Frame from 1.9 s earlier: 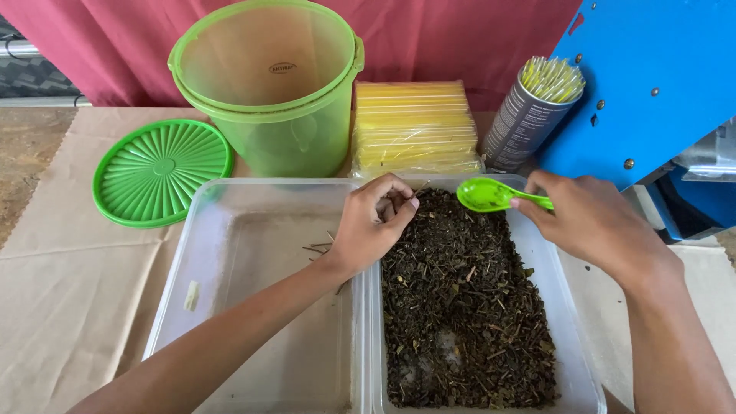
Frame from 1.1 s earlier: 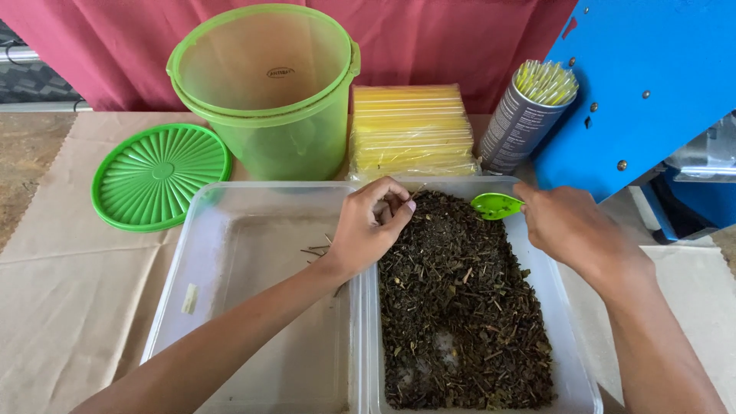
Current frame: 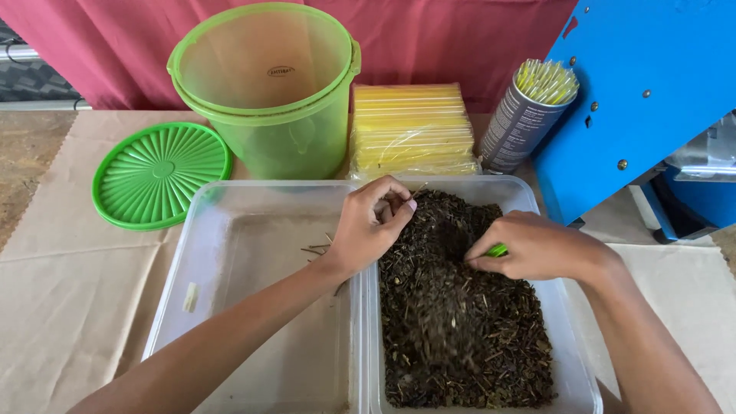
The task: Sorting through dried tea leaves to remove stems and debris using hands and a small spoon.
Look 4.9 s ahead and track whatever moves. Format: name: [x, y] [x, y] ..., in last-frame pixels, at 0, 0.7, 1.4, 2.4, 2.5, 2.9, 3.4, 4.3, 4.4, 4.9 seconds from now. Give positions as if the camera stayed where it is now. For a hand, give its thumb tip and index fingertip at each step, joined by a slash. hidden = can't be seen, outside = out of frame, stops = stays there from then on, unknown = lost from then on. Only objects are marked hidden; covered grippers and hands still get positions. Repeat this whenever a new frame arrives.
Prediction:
green plastic spoon: [492, 251] [504, 231] [504, 205] [501, 197] [502, 196] [502, 193] [492, 191] [478, 198] stops
thin brown tea stem: [417, 192] [429, 206] [436, 209] [435, 206] [437, 207] [441, 212] [437, 216] stops
left hand: [415, 206]/[412, 207] [417, 212]/[420, 212] [419, 216]/[427, 206] [419, 216]/[427, 204] [417, 218]/[427, 205] [424, 221]/[426, 212] [424, 224]/[427, 217] [426, 222]/[424, 222] stops
right hand: [469, 265]/[463, 273] [484, 242]/[469, 244] [515, 203]/[509, 207] [513, 195]/[507, 201] [513, 193]/[507, 199] [514, 190]/[510, 195] [505, 189]/[500, 199] [489, 195]/[488, 204] [489, 196]/[486, 202] [488, 194]/[484, 198]

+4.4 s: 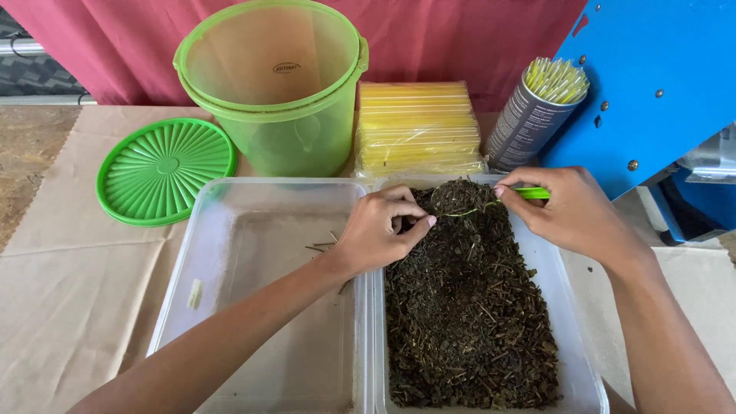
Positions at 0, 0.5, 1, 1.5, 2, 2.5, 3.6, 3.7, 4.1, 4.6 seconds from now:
green plastic spoon: [485, 197] [485, 197] [486, 190] [488, 187] [484, 184] [480, 182] [504, 203] [500, 207] [500, 230] [498, 244]
right hand: [497, 194]/[494, 201] [497, 192]/[492, 196] [502, 190]/[496, 187] [505, 186]/[498, 182] [502, 187]/[494, 179] [500, 186]/[490, 175] [522, 199]/[525, 204] [515, 202]/[518, 195] [499, 228]/[493, 239] [478, 258]/[480, 260]

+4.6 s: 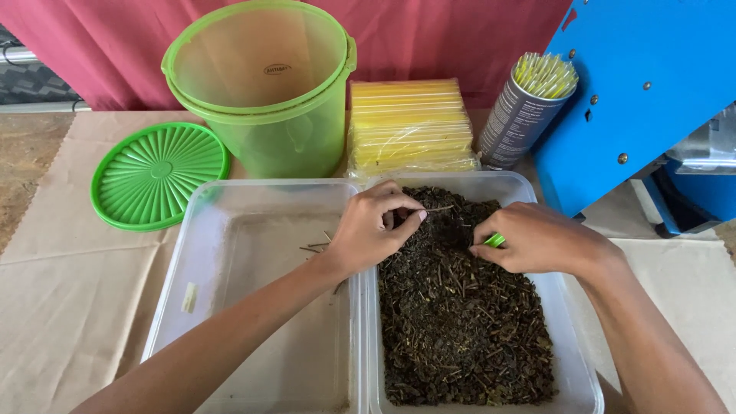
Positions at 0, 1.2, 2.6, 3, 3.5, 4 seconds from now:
green plastic spoon: [491, 240] [488, 197] [479, 194] [478, 192] [474, 190] [474, 188]
right hand: [471, 255]/[474, 257] [496, 191]/[494, 200] [485, 185]/[491, 187] [486, 183]/[490, 186] [486, 182]/[489, 182] [491, 176]/[487, 176]

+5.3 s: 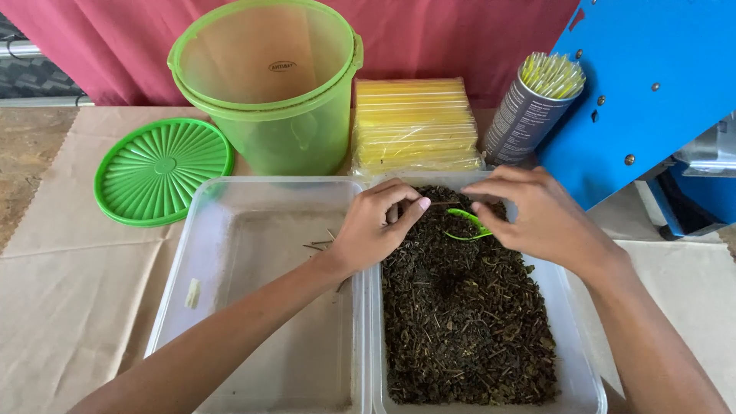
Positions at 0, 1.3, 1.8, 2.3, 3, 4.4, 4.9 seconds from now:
green plastic spoon: [474, 225] [449, 228] [449, 228] [449, 228] [471, 196] [494, 245] [474, 230]
thin brown tea stem: [443, 204] [403, 205] [341, 234] hidden hidden hidden hidden
left hand: [427, 202]/[424, 208] [396, 202]/[399, 198] [336, 237]/[334, 239] [362, 227]/[369, 231] [428, 200]/[434, 200] [427, 206]/[410, 226] [421, 201]/[398, 225]
right hand: [474, 205]/[459, 191] [409, 208]/[407, 206] [350, 239]/[346, 234] [403, 223]/[407, 210] [479, 211]/[479, 199] [482, 261]/[505, 260] [461, 210]/[466, 222]

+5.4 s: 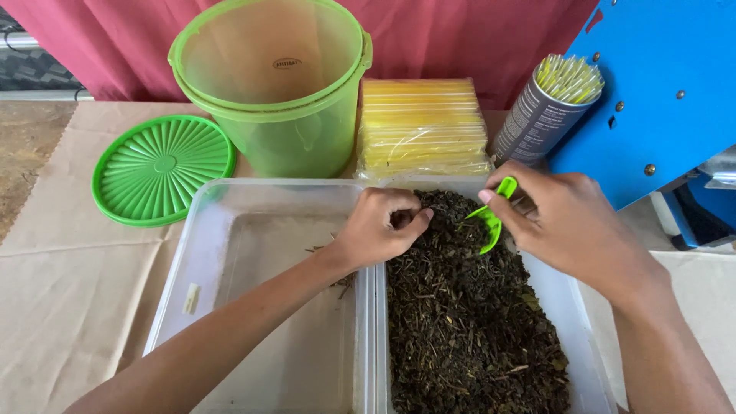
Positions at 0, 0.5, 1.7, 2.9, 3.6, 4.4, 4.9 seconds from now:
green plastic spoon: [492, 219] [513, 206] [508, 235] [514, 250] [490, 222] [504, 198] [505, 220]
left hand: [430, 212]/[420, 233] [433, 219]/[410, 241] [413, 247]/[400, 251] [425, 219]/[435, 206] [424, 210]/[432, 194] [424, 205]/[429, 204] [422, 210]/[424, 209]
right hand: [485, 200]/[491, 199] [506, 192]/[512, 191] [494, 207]/[510, 219] [483, 230]/[512, 233] [468, 201]/[478, 207] [495, 178]/[515, 185] [481, 201]/[493, 206]

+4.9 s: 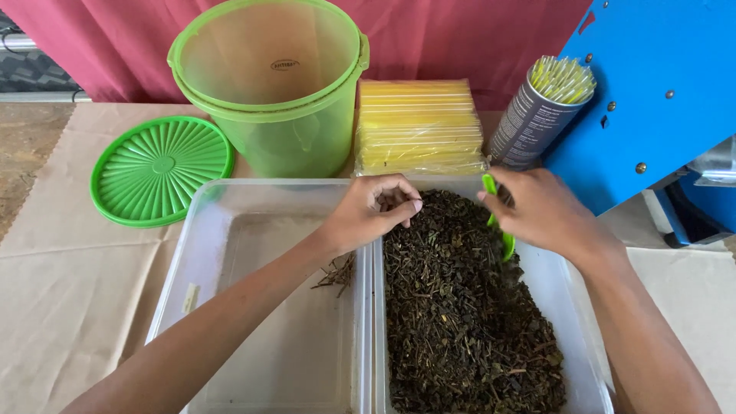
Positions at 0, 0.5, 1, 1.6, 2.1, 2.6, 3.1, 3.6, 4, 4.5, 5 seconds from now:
green plastic spoon: [500, 221] [472, 225] [492, 211] [481, 343] [444, 355] [474, 291] [481, 313] [463, 322] [429, 280] [493, 226] [468, 189]
left hand: [420, 211]/[422, 210] [418, 208]/[426, 204] [422, 206]/[425, 203] [421, 214]/[425, 209] [418, 216]/[425, 212] [421, 217]/[425, 212] [420, 216]/[427, 212] [418, 195]/[422, 195] [420, 192]/[427, 192] [426, 209]/[424, 209] [428, 214]/[428, 214]
right hand: [477, 202]/[490, 206] [459, 206]/[463, 213] [472, 192]/[475, 187] [468, 343]/[443, 336] [451, 363]/[431, 365] [478, 297]/[464, 298] [491, 339]/[489, 301] [472, 333]/[482, 334] [441, 278]/[414, 248] [496, 219]/[489, 221] [474, 192]/[463, 181]

